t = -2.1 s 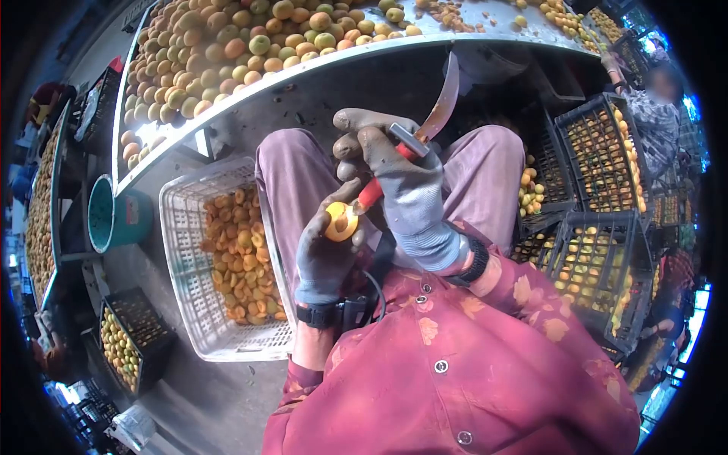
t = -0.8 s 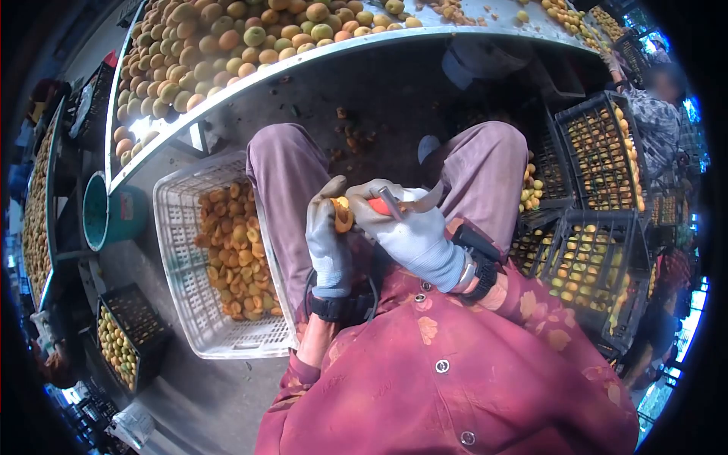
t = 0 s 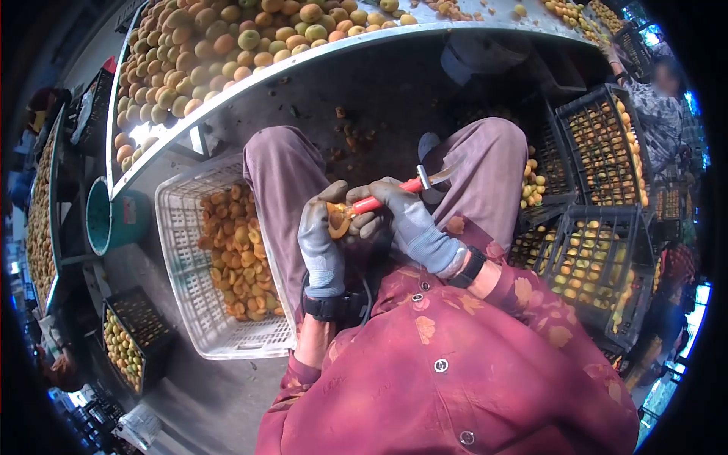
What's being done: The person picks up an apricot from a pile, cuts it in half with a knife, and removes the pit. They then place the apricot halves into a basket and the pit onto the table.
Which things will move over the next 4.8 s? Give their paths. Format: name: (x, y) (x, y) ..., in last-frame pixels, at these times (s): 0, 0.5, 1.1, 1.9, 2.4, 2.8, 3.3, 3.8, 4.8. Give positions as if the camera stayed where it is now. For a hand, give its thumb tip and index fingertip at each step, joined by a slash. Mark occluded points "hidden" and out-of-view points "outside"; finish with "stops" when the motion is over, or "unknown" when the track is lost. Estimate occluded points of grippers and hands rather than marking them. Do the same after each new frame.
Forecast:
red-handled curved knife: (416, 182) (415, 193) (410, 175) (325, 206) (462, 40) (511, 43) (513, 107) (528, 106) (432, 150)
orange apricot half: (337, 221) (334, 222) (334, 226) (343, 233) (213, 228) hidden hidden hidden hidden
brown apricot pit: (337, 217) (333, 217) (324, 207) (330, 195) (435, 57) hidden hidden hidden hidden
yellow-green apricot: hidden hidden hidden hidden hidden hidden hidden (250, 36) (344, 141)
left hand: (316, 202)/(336, 188) (312, 205)/(338, 191) (309, 201)/(346, 188) (322, 203)/(346, 192) (191, 219)/(210, 202) (199, 239)/(206, 239) (212, 84)/(216, 79) (257, 36)/(241, 29) (368, 154)/(348, 110)
right hand: (376, 184)/(357, 196) (367, 193)/(352, 199) (375, 177)/(348, 192) (337, 220)/(334, 196) (446, 48)/(433, 56) (501, 42)/(480, 44) (522, 116)/(499, 102) (539, 111)/(506, 103) (438, 160)/(421, 162)

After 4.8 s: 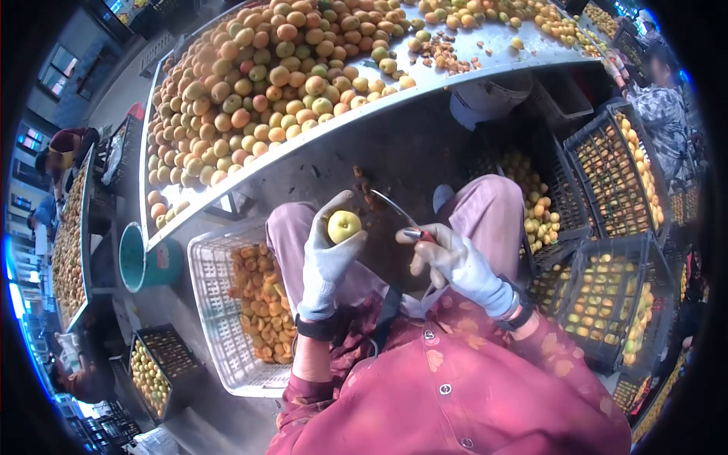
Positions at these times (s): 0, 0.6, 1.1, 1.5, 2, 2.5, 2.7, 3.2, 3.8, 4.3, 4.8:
red-handled curved knife: (417, 231) (377, 267) (404, 225) (412, 235) (395, 254) (403, 238) (423, 220) (387, 280) (389, 275) (407, 262) (390, 265)
yellow-green apricot: (344, 226) (345, 266) (352, 272) (354, 271) (355, 271) (347, 269) (344, 268) (348, 266) (349, 261) (348, 262) (355, 263)
left hand: (364, 236)/(346, 198) (361, 273)/(343, 240) (367, 280)/(354, 247) (368, 279)/(356, 246) (370, 280)/(358, 249) (364, 274)/(347, 243) (362, 274)/(346, 242) (365, 271)/(344, 241) (362, 265)/(347, 243) (363, 268)/(346, 238) (367, 279)/(351, 241)
right hand: (421, 241)/(410, 240) (378, 273)/(377, 276) (382, 243)/(378, 233) (381, 243)/(374, 232) (371, 261)/(357, 251) (403, 220)/(392, 230) (410, 214)/(398, 222) (390, 295)/(392, 282) (390, 278)/(392, 264) (398, 274)/(398, 260) (388, 277)/(387, 266)

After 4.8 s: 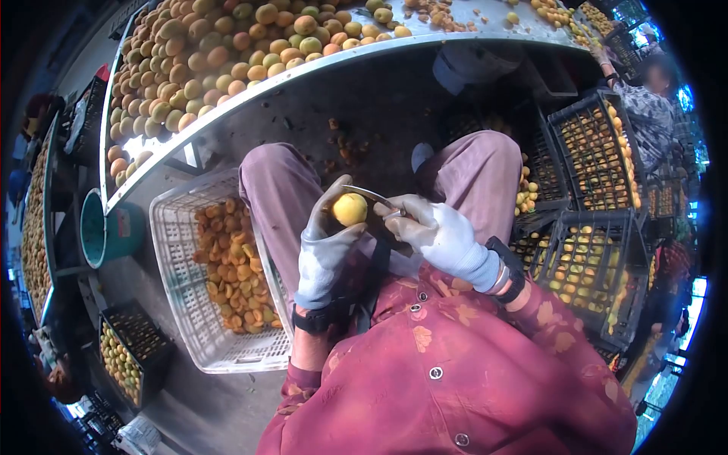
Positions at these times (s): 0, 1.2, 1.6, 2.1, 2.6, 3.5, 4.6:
red-handled curved knife: (394, 209) (380, 220) (372, 228) (373, 228) (373, 230) (382, 235) (382, 238)
yellow-green apricot: (349, 209) (348, 219) (343, 217) (345, 216) (348, 221) (355, 225) (360, 225)
left hand: (363, 228)/(344, 184) (363, 233)/(346, 192) (351, 236)/(346, 189) (353, 219)/(350, 191) (361, 223)/(366, 206) (369, 231)/(370, 212) (371, 231)/(358, 199)
right hand: (393, 223)/(388, 212) (380, 234)/(391, 227) (372, 239)/(382, 231) (375, 239)/(379, 223) (377, 243)/(376, 224) (384, 245)/(383, 227) (378, 250)/(379, 238)

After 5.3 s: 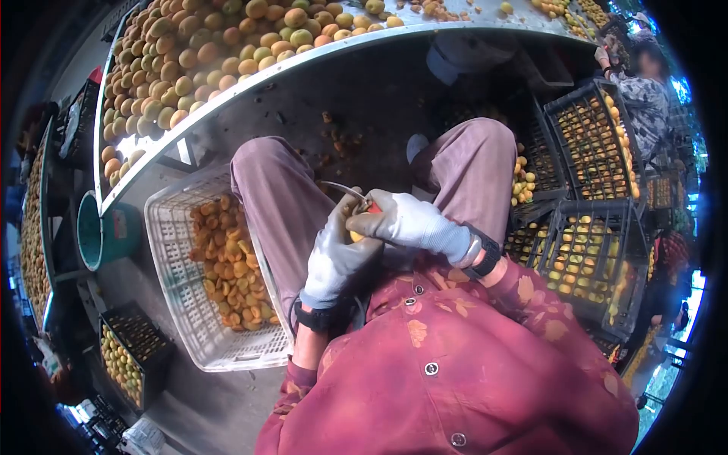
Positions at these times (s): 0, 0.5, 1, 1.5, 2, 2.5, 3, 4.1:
red-handled curved knife: (367, 202) (392, 182) (369, 111) (390, 167) (423, 194) (442, 196) (399, 226) (423, 188)
yellow-green apricot: (357, 226) (346, 228) (342, 218) (347, 218) (346, 215) (343, 212) (348, 217) (348, 210)
yellow apricot half: hidden (396, 207) (193, 269) hidden hidden hidden hidden hidden
brown apricot pit: hidden (345, 230) (340, 218) (347, 219) (349, 214) (344, 213) (350, 218) (348, 211)
left hand: (378, 233)/(354, 192) (359, 238)/(353, 195) (353, 230)/(338, 192) (360, 228)/(346, 193) (360, 226)/(347, 189) stops
right hand: (354, 222)/(361, 208) (385, 185)/(373, 198) (332, 130)/(320, 98) (347, 173)/(342, 163) (373, 209)/(364, 194) (378, 202)/(371, 187) (363, 226)/(362, 204) (376, 218)/(364, 194)

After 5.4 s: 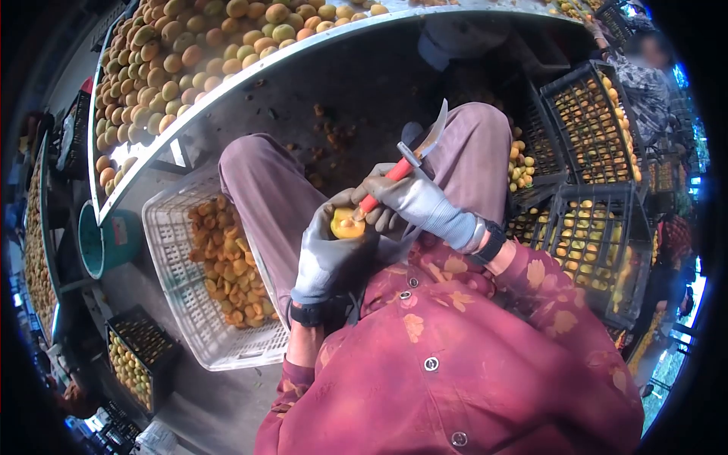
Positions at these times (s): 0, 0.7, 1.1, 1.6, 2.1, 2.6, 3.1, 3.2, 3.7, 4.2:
red-handled curved knife: (408, 160) (405, 183) (404, 182) (408, 189) (410, 192) (411, 191) (409, 177) (410, 171) (317, 219) (437, 9)
yellow-green apricot: (347, 224) (330, 222) (326, 220) (328, 219) (330, 222) (333, 221) (325, 221) (329, 222) (335, 237) (189, 243)
brown apricot pit: (347, 222) (334, 219) (328, 218) (330, 216) (332, 219) (335, 217) (321, 210) (321, 210) (362, 110) (403, 26)
left hand: (371, 224)/(354, 196) (312, 200)/(335, 191) (306, 199)/(327, 189) (306, 197)/(328, 186) (310, 200)/(338, 206) (312, 199)/(343, 202) (297, 198)/(331, 191) (296, 198)/(331, 195) (309, 207)/(333, 199) (172, 243)/(185, 234)
right hand: (367, 209)/(361, 191) (360, 195)/(346, 201) (358, 190)/(341, 198) (369, 185)/(348, 201) (359, 196)/(350, 204) (373, 187)/(352, 206) (366, 175)/(346, 193) (365, 172)/(348, 187) (329, 228)/(328, 212) (416, 16)/(403, 24)

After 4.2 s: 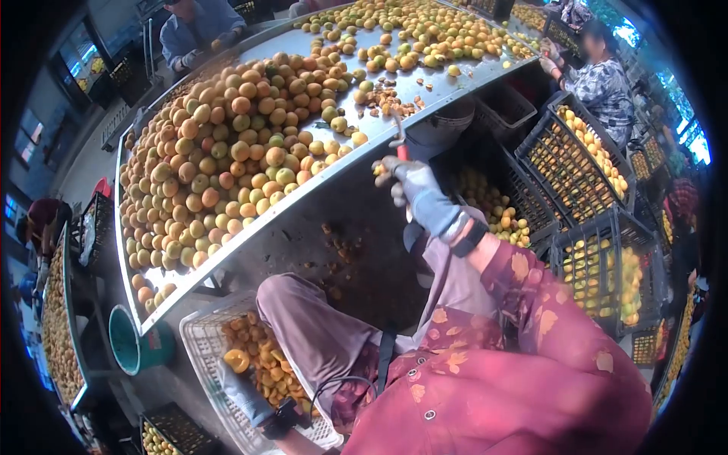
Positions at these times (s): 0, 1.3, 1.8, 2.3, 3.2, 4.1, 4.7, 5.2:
red-handled curved knife: (402, 146) (472, 200) (462, 199) (411, 286) (373, 326) (381, 329) (377, 329) (383, 326)
orange-pink apricot: hidden (268, 150) (294, 205) (335, 291) (338, 320) (350, 326) stops
left hand: (223, 360)/(231, 351) (284, 152)/(271, 149) (310, 216)/(287, 176) (346, 301)/(329, 261) (357, 322)/(330, 298) (369, 330)/(348, 307) (361, 328)/(350, 306) (357, 326)/(353, 307)
right hand: (387, 159)/(379, 167) (460, 208)/(453, 199) (459, 206)/(442, 197) (407, 296)/(393, 283) (375, 336)/(373, 323) (380, 342)/(391, 335) (376, 340)/(381, 328) (382, 339)/(395, 333)

